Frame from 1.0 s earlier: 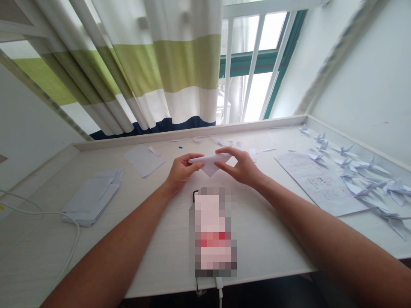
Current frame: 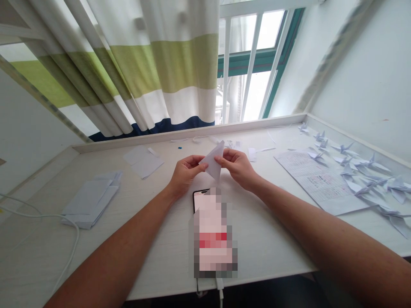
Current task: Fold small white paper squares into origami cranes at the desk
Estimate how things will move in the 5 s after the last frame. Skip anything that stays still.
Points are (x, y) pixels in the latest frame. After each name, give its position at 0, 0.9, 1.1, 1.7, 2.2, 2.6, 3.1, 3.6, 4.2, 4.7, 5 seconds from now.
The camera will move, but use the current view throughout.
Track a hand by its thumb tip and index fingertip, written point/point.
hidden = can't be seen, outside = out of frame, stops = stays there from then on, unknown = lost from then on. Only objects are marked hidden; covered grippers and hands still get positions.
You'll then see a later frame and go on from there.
white paper folded into a triangle: (214, 161) (215, 162) (215, 162) (217, 163) (216, 164) (216, 162) (216, 163) (216, 162) (215, 162) (214, 170) (214, 171)
left hand: (210, 164)/(208, 160) (212, 162)/(210, 172) (212, 162)/(210, 172) (212, 164)/(210, 174) (210, 166)/(209, 176) (211, 165)/(209, 172) (212, 165)/(209, 172) (213, 164)/(210, 170) (213, 164)/(210, 171) (213, 163)/(210, 164) (214, 164)/(211, 166)
right hand: (214, 156)/(213, 157) (214, 155)/(219, 156) (215, 155)/(219, 157) (221, 147)/(222, 155) (224, 144)/(222, 151) (226, 143)/(220, 148) (229, 141)/(223, 146) (229, 139)/(223, 145) (225, 144)/(222, 151) (218, 150)/(217, 158) (217, 152)/(216, 160)

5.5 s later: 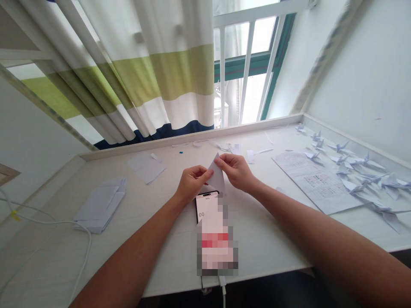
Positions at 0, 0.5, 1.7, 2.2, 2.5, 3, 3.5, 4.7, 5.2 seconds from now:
white paper folded into a triangle: (216, 174) (215, 174) (212, 168) (209, 168) (206, 166) (203, 178) (197, 170) (207, 159) (213, 159)
left hand: (215, 170)/(211, 177) (215, 170)/(215, 179) (214, 168)/(213, 170) (211, 164)/(211, 166) (211, 165)/(211, 165) (203, 159)/(205, 160) (189, 152)/(190, 155) (190, 152)/(189, 154) (192, 154)/(193, 155)
right hand: (214, 158)/(218, 168) (213, 157)/(215, 167) (211, 161)/(214, 168) (209, 163)/(214, 172) (209, 164)/(214, 172) (206, 172)/(213, 181) (209, 167)/(214, 178) (220, 152)/(219, 158) (226, 146)/(226, 153)

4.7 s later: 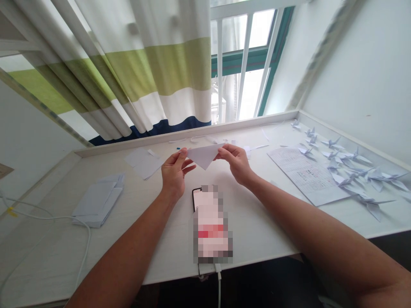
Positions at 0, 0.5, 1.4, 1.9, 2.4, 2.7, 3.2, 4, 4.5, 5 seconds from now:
white paper folded into a triangle: (204, 155) (209, 154) (212, 153) (208, 168) (213, 172) (211, 165) (203, 166) (201, 178) (201, 184) (200, 187)
left hand: (187, 148)/(186, 150) (189, 150)/(190, 151) (198, 154)/(199, 158) (206, 162)/(206, 164) (209, 166)/(209, 168) (207, 162)/(206, 164) (203, 159)/(201, 159) (202, 158)/(203, 158) (208, 162)/(206, 165) (209, 167)/(208, 169)
right hand: (217, 148)/(216, 154) (222, 142)/(222, 149) (217, 147)/(219, 146) (208, 157)/(209, 160) (215, 148)/(211, 160) (216, 148)/(213, 161) (204, 167)/(209, 171) (204, 162)/(205, 161) (206, 162)/(205, 164) (207, 165)/(208, 167)

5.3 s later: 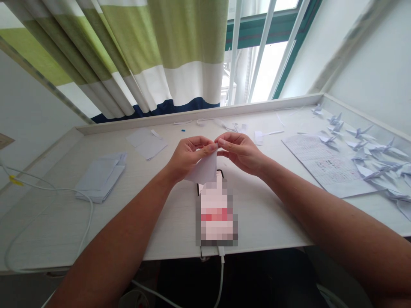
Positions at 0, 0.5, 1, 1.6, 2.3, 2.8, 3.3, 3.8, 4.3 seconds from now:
right hand: (218, 141)/(218, 145) (216, 144)/(216, 144) (214, 142)/(215, 144) (214, 141)/(215, 144) (215, 145)/(216, 148) (216, 147)/(217, 151) (216, 146)/(218, 152) (216, 149)/(218, 153) (217, 144)/(221, 150)

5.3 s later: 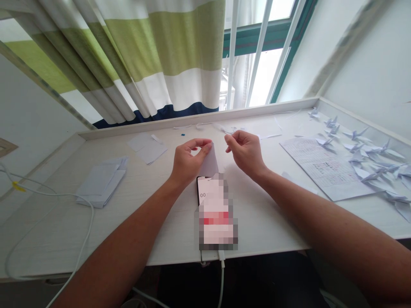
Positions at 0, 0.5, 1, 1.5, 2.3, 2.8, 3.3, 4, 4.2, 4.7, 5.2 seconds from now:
white paper folded into a triangle: (209, 163) (203, 159) (211, 137) (202, 136) (204, 138) (206, 139) (208, 142) (202, 136) stops
left hand: (212, 143)/(212, 143) (206, 139)/(203, 137) (210, 144)/(212, 145) (215, 144)/(213, 148) (219, 146)/(213, 154) (220, 147)/(214, 155) (218, 152)/(214, 163) (216, 142)/(213, 151) (219, 144)/(215, 153) (218, 146)/(214, 150) (217, 145)/(212, 148)
right hand: (224, 135)/(229, 146) (207, 159)/(212, 166) (217, 138)/(217, 142) (211, 146)/(212, 150) (212, 152)/(213, 156) (214, 153)/(215, 157) (215, 154)/(219, 159) (215, 145)/(216, 149) (214, 146)/(215, 151) (215, 148)/(216, 151) (214, 148)/(216, 155)

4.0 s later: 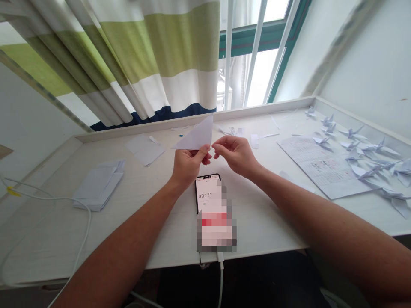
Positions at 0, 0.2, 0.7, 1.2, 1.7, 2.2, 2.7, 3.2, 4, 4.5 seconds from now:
left hand: (213, 143)/(210, 151) (216, 144)/(212, 153) (215, 147)/(212, 150) (214, 145)/(210, 149) (215, 146)/(211, 149) (218, 145)/(214, 148) (217, 143)/(213, 147) (216, 145)/(211, 146) (216, 144)/(208, 142) (216, 144)/(211, 145)

